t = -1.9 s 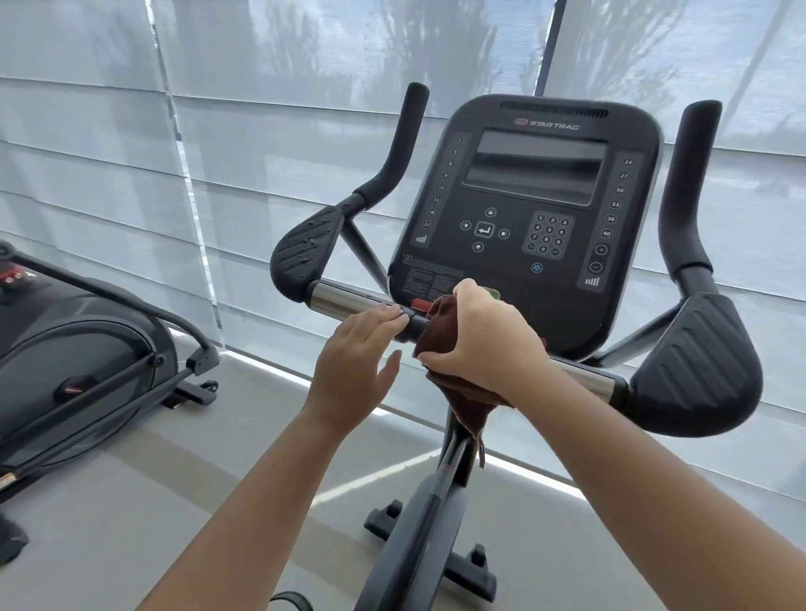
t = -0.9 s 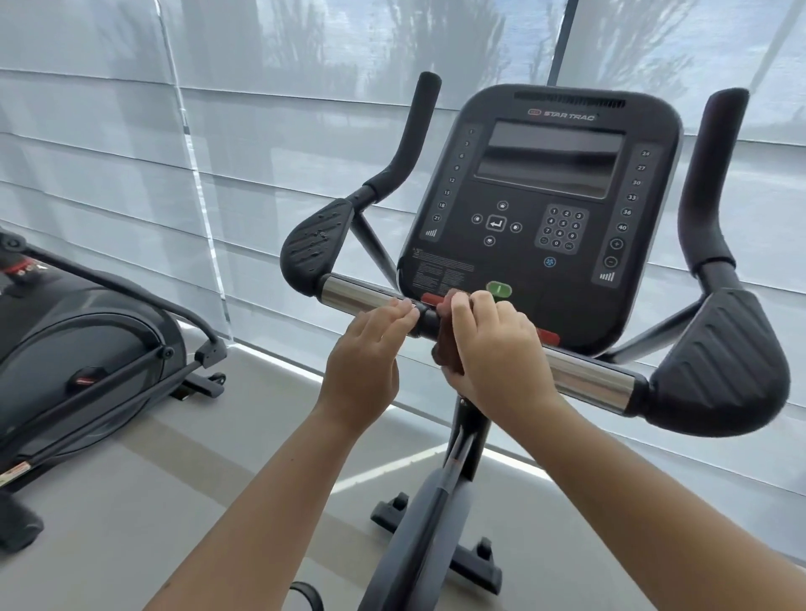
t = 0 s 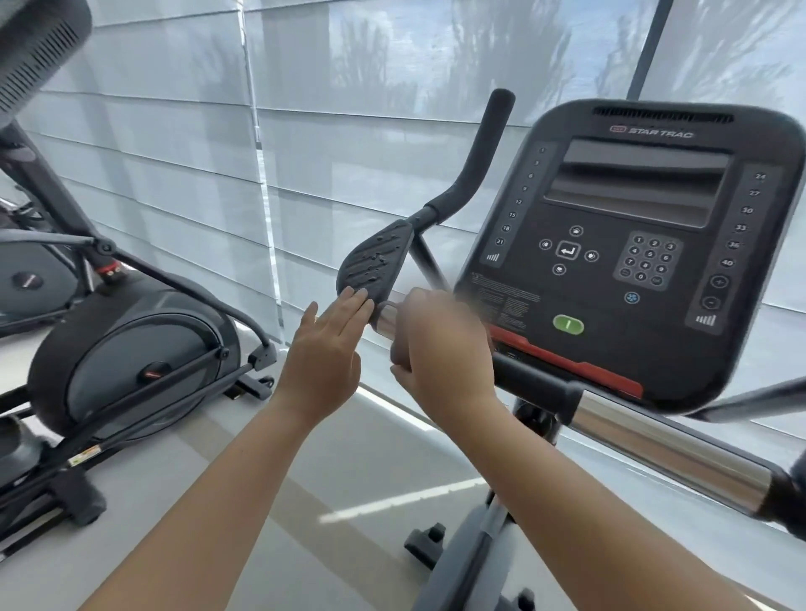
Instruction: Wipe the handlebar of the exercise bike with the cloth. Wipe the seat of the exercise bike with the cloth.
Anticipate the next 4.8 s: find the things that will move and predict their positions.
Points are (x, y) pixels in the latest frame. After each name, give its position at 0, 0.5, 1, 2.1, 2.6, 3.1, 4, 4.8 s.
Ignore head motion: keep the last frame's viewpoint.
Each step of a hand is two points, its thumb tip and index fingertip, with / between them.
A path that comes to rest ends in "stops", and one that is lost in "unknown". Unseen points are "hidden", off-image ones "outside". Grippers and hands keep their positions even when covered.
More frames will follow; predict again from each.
brown cloth: (405, 340) (386, 332) (417, 349) (658, 446) (669, 460) (680, 457) outside hidden
left hand: (342, 343)/(364, 307) (336, 334)/(366, 305) (354, 340)/(368, 306) (539, 395)/(528, 353) (555, 415)/(549, 376) (537, 415)/(543, 373) outside unknown
right hand: (399, 369)/(427, 310) (365, 334)/(395, 287) (374, 329)/(407, 290) (612, 465)/(620, 355) (618, 445)/(638, 375) (656, 496)/(683, 404) outside unknown

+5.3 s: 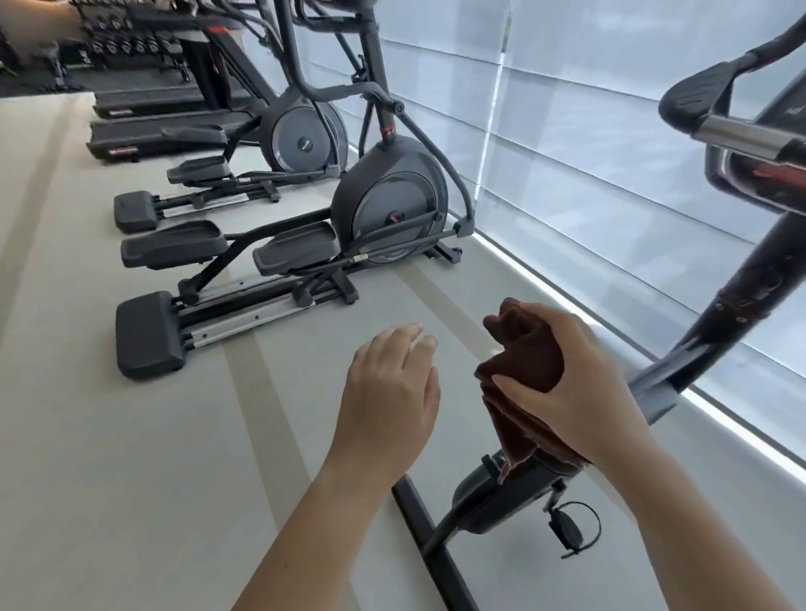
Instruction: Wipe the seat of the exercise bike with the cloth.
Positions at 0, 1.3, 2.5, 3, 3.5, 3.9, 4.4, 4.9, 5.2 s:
brown cloth: (524, 378) (514, 140) (690, 85) (689, 81) (686, 79) (712, 66) (702, 64) (692, 70) (697, 68)
left hand: (426, 364)/(428, 343) (504, 136)/(519, 135) (673, 84)/(692, 81) (680, 88)/(700, 71) (684, 83)/(700, 80) (684, 82)/(699, 79) (677, 84)/(691, 85) (697, 87)/(712, 73) (705, 92)/(729, 70)
right hand: (496, 380)/(512, 306) (505, 148)/(536, 108) (682, 83)/(709, 64) (685, 82)/(702, 72) (684, 82)/(700, 75) (715, 62)/(728, 50) (699, 65)/(718, 53) (686, 74)/(701, 66) (695, 69)/(713, 61)

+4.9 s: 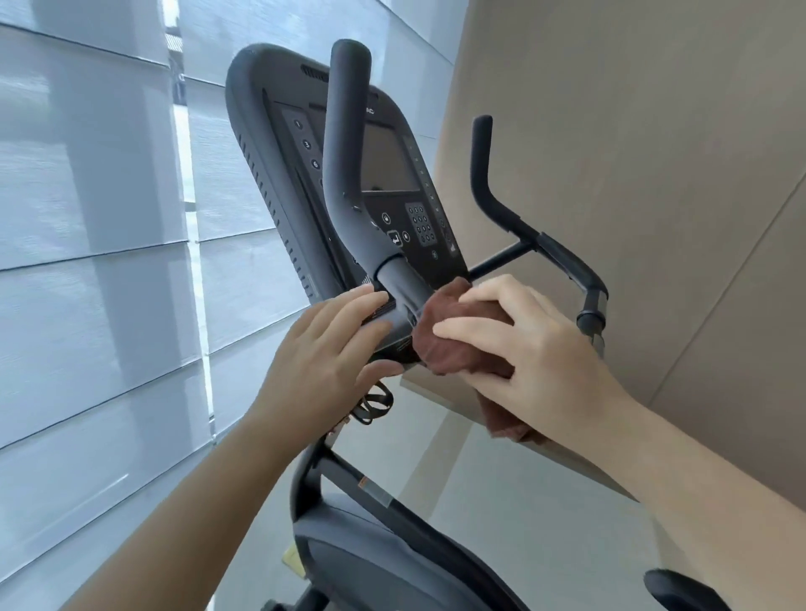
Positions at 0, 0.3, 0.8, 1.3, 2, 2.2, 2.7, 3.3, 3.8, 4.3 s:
brown cloth: (463, 346) (460, 338) (453, 350) (451, 351) (578, 431) (537, 363) (566, 374) (614, 416) (604, 431) (564, 410)
left hand: (400, 349)/(385, 316) (413, 347)/(412, 300) (429, 356)/(432, 285) (424, 366)/(428, 291) (478, 371)/(434, 307) (477, 368)/(429, 306) (490, 376)/(429, 301) (485, 373)/(425, 299) (490, 372)/(428, 299) (472, 369)/(438, 293)
right hand: (461, 358)/(440, 328) (448, 340)/(439, 309) (436, 339)/(448, 311) (437, 349)/(442, 318) (543, 407)/(550, 367) (499, 335)/(496, 306) (527, 352)/(522, 324) (585, 402)/(585, 369) (580, 395)/(581, 369) (531, 364)/(538, 334)

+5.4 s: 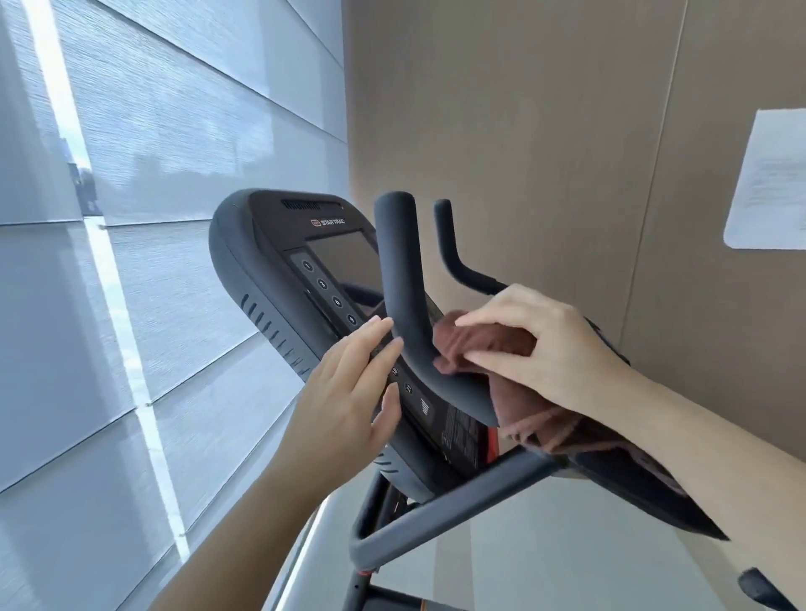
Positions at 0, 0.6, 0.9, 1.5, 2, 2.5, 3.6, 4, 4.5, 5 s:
brown cloth: (510, 374) (454, 264) (473, 354) (463, 349) (408, 318) (398, 313) (409, 355) (408, 301) (431, 286) (442, 273)
left hand: (388, 375)/(392, 339) (376, 295)/(393, 248) (385, 285)/(388, 244) (397, 296)/(387, 245) (346, 292)/(354, 262) (339, 302)/(359, 271) (323, 312)/(319, 319) (343, 317)/(351, 281) (378, 278)/(362, 226) (407, 286)/(394, 223)
right hand: (466, 351)/(450, 320) (428, 240)/(425, 202) (444, 363)/(425, 334) (440, 356)/(420, 325) (410, 343)/(390, 298) (399, 337)/(379, 294) (399, 387)/(386, 351) (402, 302)/(387, 260) (409, 269)/(408, 221) (415, 247)/(417, 203)

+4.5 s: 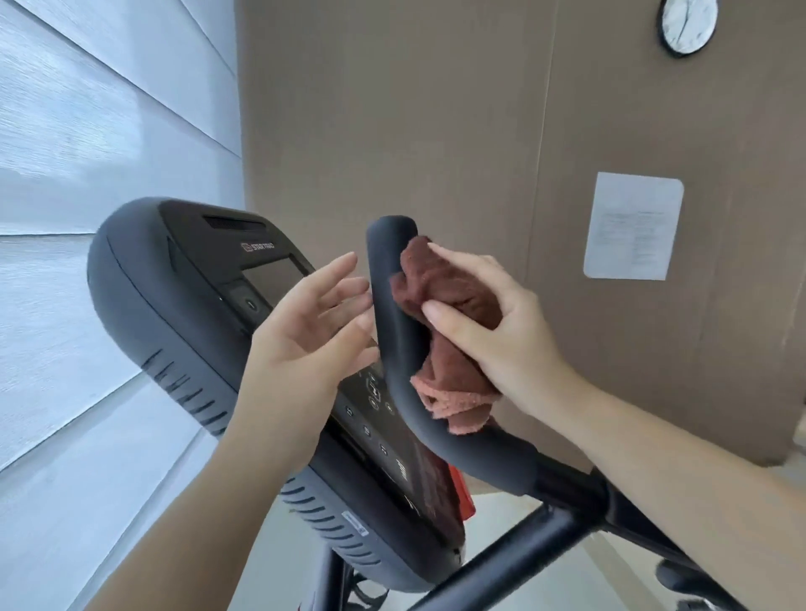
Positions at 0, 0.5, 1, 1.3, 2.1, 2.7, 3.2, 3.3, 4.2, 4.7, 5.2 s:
brown cloth: (450, 333) (454, 315) (430, 321) (465, 370) (461, 369) (540, 414) (568, 464) (570, 467) (588, 491) (681, 510) (739, 513)
left hand: (390, 326)/(366, 257) (421, 333)/(407, 256) (393, 343)/(397, 271) (386, 342)/(404, 277) (398, 338)/(401, 278) (430, 363)/(403, 286) (442, 429)/(426, 391) (441, 433)/(426, 392) (488, 458)/(466, 412) (607, 496)/(575, 450) (665, 492)/(629, 469)
right hand: (419, 311)/(418, 253) (421, 284)/(428, 232) (398, 280)/(403, 246) (425, 331)/(417, 307) (420, 342)/(426, 287) (496, 425)/(490, 394) (530, 455)/(494, 430) unknown

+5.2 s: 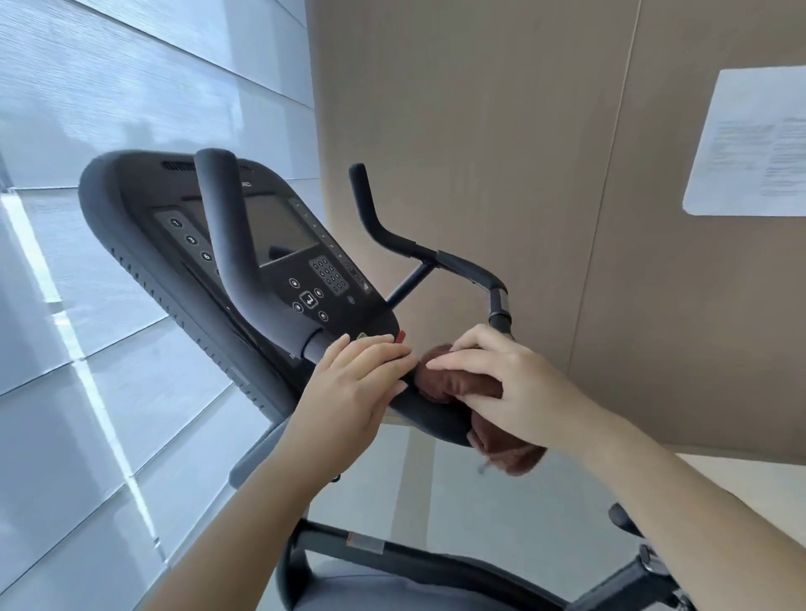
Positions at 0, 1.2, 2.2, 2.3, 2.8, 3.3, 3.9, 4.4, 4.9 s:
brown cloth: (476, 402) (524, 522) outside outside (742, 552) (661, 507) (631, 505) (739, 533) (756, 533)
left hand: (401, 372)/(411, 360) (437, 457)/(438, 424) outside/(796, 595) outside/(766, 587) (662, 529)/(647, 513) (634, 517)/(620, 510) (609, 520)/(589, 508) (666, 524)/(645, 507) (691, 524)/(673, 513)
right hand: (463, 385)/(426, 362) (501, 465)/(503, 424) outside outside (734, 563)/(721, 522) (652, 532)/(641, 497) (630, 530)/(612, 507) (749, 556)/(717, 521) (736, 530)/(730, 516)

